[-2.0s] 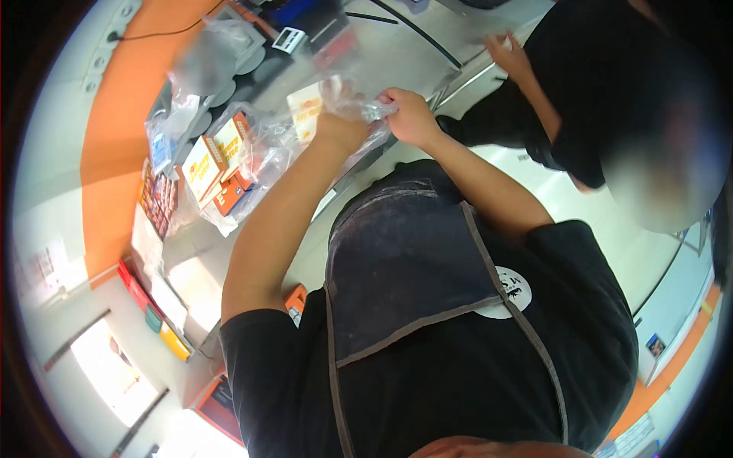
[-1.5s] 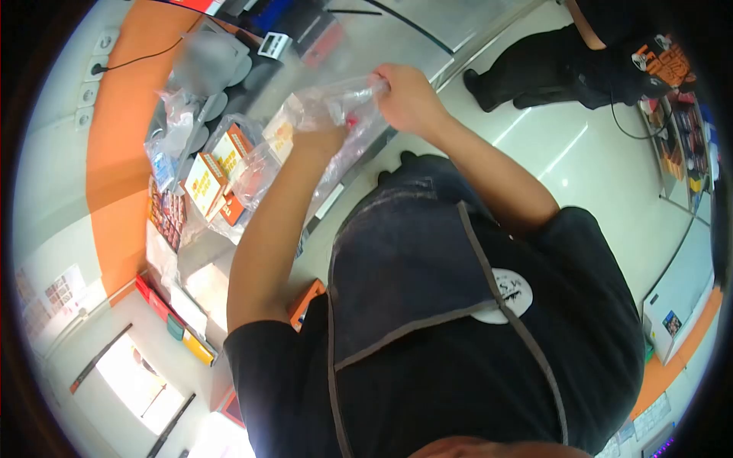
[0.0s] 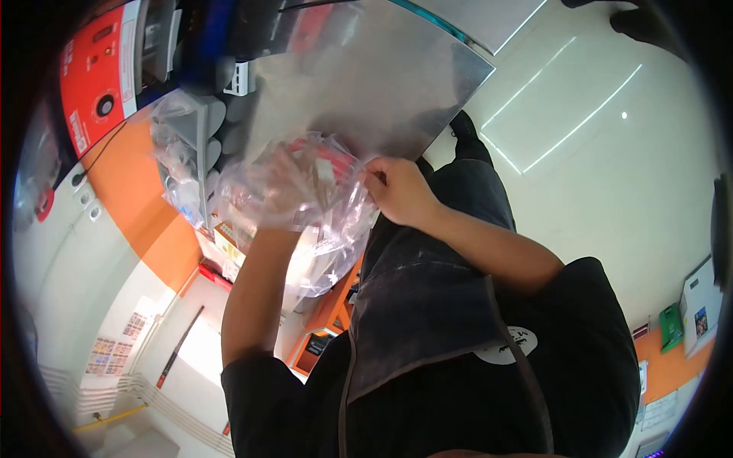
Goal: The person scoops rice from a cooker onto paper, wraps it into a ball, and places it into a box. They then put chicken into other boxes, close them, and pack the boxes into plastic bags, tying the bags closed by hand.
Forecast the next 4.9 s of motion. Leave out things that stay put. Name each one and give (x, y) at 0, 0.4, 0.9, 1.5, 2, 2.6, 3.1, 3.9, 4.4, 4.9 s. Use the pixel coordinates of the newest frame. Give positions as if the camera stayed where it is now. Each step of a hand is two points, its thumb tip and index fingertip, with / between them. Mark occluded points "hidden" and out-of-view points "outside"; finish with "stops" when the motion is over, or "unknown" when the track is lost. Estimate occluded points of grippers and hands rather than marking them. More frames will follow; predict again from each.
small clear plastic bag of food boxes: (309, 212) (262, 265) (261, 299) (235, 285) (248, 175) (245, 185) (204, 276) (274, 198) (292, 194) (308, 190)
white food box with yellow lettering: hidden (277, 244) (263, 309) (236, 300) (242, 261) (252, 214) (189, 284) hidden hidden (285, 177)
left hand: (337, 180)/(309, 137) (283, 260)/(244, 265) (230, 299)/(231, 294) (177, 281)/(163, 265) (289, 176)/(220, 161) (223, 202)/(209, 198) (172, 301)/(142, 282) (267, 192)/(246, 165) (287, 209)/(272, 188) (305, 206)/(288, 190)
right hand: (363, 174)/(365, 177) (270, 228)/(247, 182) (182, 244)/(200, 238) (182, 268)/(175, 245) (170, 194)/(175, 189) (309, 175)/(239, 88) (200, 213)/(216, 245) (199, 115)/(203, 110) (198, 115)/(200, 110) (164, 171)/(163, 165)

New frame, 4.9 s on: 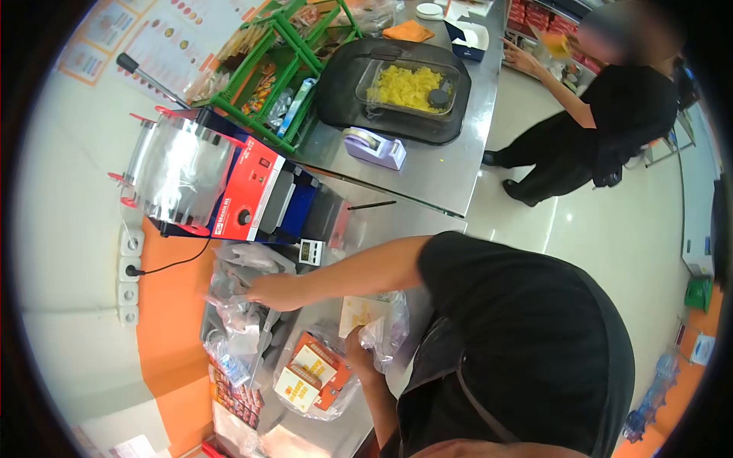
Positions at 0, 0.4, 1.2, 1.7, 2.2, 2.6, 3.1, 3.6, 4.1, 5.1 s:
small clear plastic bag of food boxes: (378, 323) (368, 324) (364, 318) (360, 327) (363, 338) (361, 337) (359, 337) (356, 334) (355, 332) (358, 328)
white food box with yellow lettering: (362, 314) (346, 327) (360, 349) (352, 323) (349, 324) stops
left hand: (376, 336)/(363, 324) (372, 341)/(362, 332) (370, 337)/(356, 327) (351, 326)/(354, 326) (353, 332)/(350, 325) (351, 331)/(350, 324) (349, 332)/(348, 326) (354, 331)/(355, 329) (360, 332)/(354, 330) (369, 338)/(355, 332)
right hand: (262, 296)/(259, 294) (353, 311)/(351, 311) (359, 317)/(348, 319) (371, 343)/(364, 344) (356, 338)/(356, 330) (360, 336)/(359, 331) (359, 336)/(359, 331) (358, 332)/(360, 328) (361, 328)/(359, 323) (363, 327)/(365, 326)

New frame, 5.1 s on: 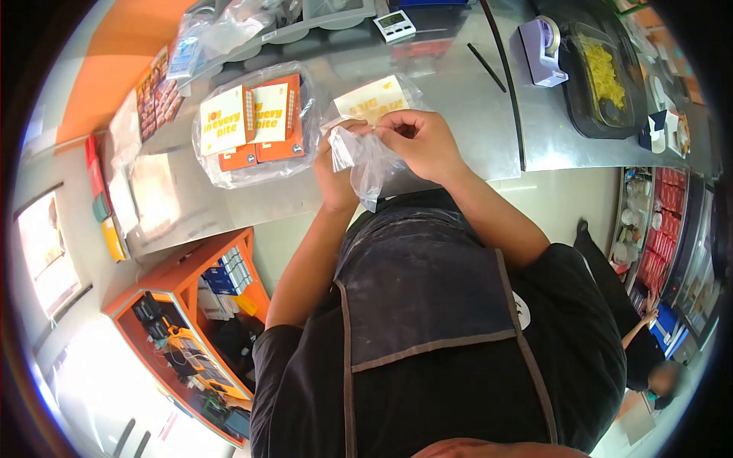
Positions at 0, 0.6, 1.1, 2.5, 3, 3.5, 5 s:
thin white bag tie: hidden hidden hidden hidden hidden outside (372, 123)
left hand: (369, 145)/(364, 125) (378, 147)/(367, 128) (384, 152)/(373, 132) (379, 143)/(369, 118) (380, 145)/(372, 119) (371, 142)/(371, 119) (361, 115)/(364, 108)
right hand: (380, 129)/(379, 130) (386, 136)/(386, 133) (387, 139)/(385, 134) (333, 0)/outside (328, 0)/outside outside (383, 124)/(384, 116)

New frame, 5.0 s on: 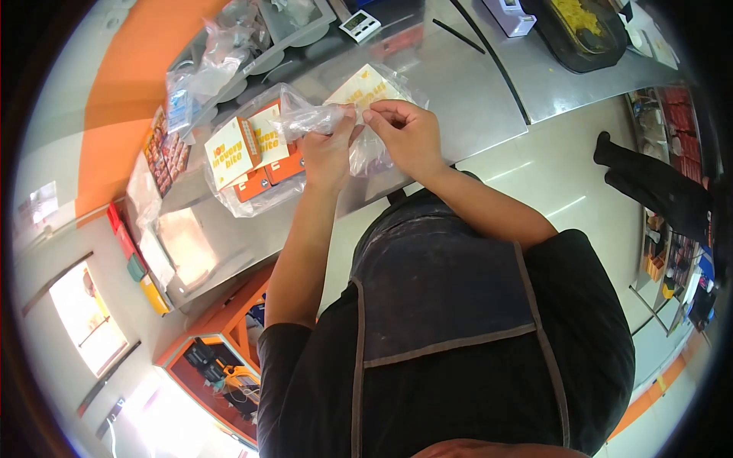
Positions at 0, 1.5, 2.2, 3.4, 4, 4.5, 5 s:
small clear plastic bag of food boxes: (369, 114) (380, 131) (213, 259) (180, 230) stops
white food box with yellow lettering: (366, 92) (378, 117) (205, 253) (174, 226) stops
white paper receipt: hidden hidden (211, 203) (226, 201) (203, 194) (222, 152) (225, 143)
left hand: (349, 110)/(350, 104) (360, 146)/(357, 139) (186, 270)/(183, 268) (211, 197)/(216, 193) (195, 188)/(189, 175) (219, 159)/(216, 148) (221, 157)/(219, 144)
right hand: (370, 111)/(370, 104) (407, 156)/(403, 151) (295, 113)/(309, 92) (231, 194)/(221, 175) (384, 93)/(392, 80) (523, 8)/(524, 12) (532, 2)/(531, 4)

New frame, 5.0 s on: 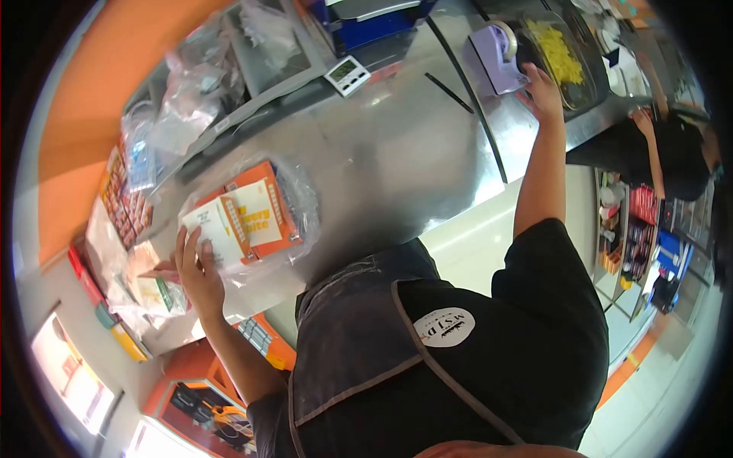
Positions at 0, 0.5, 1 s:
white paper receipt: (213, 235) (215, 236) (205, 250)
right hand: (531, 63)/(526, 62) (516, 87)/(517, 91) (246, 173)/(252, 168)

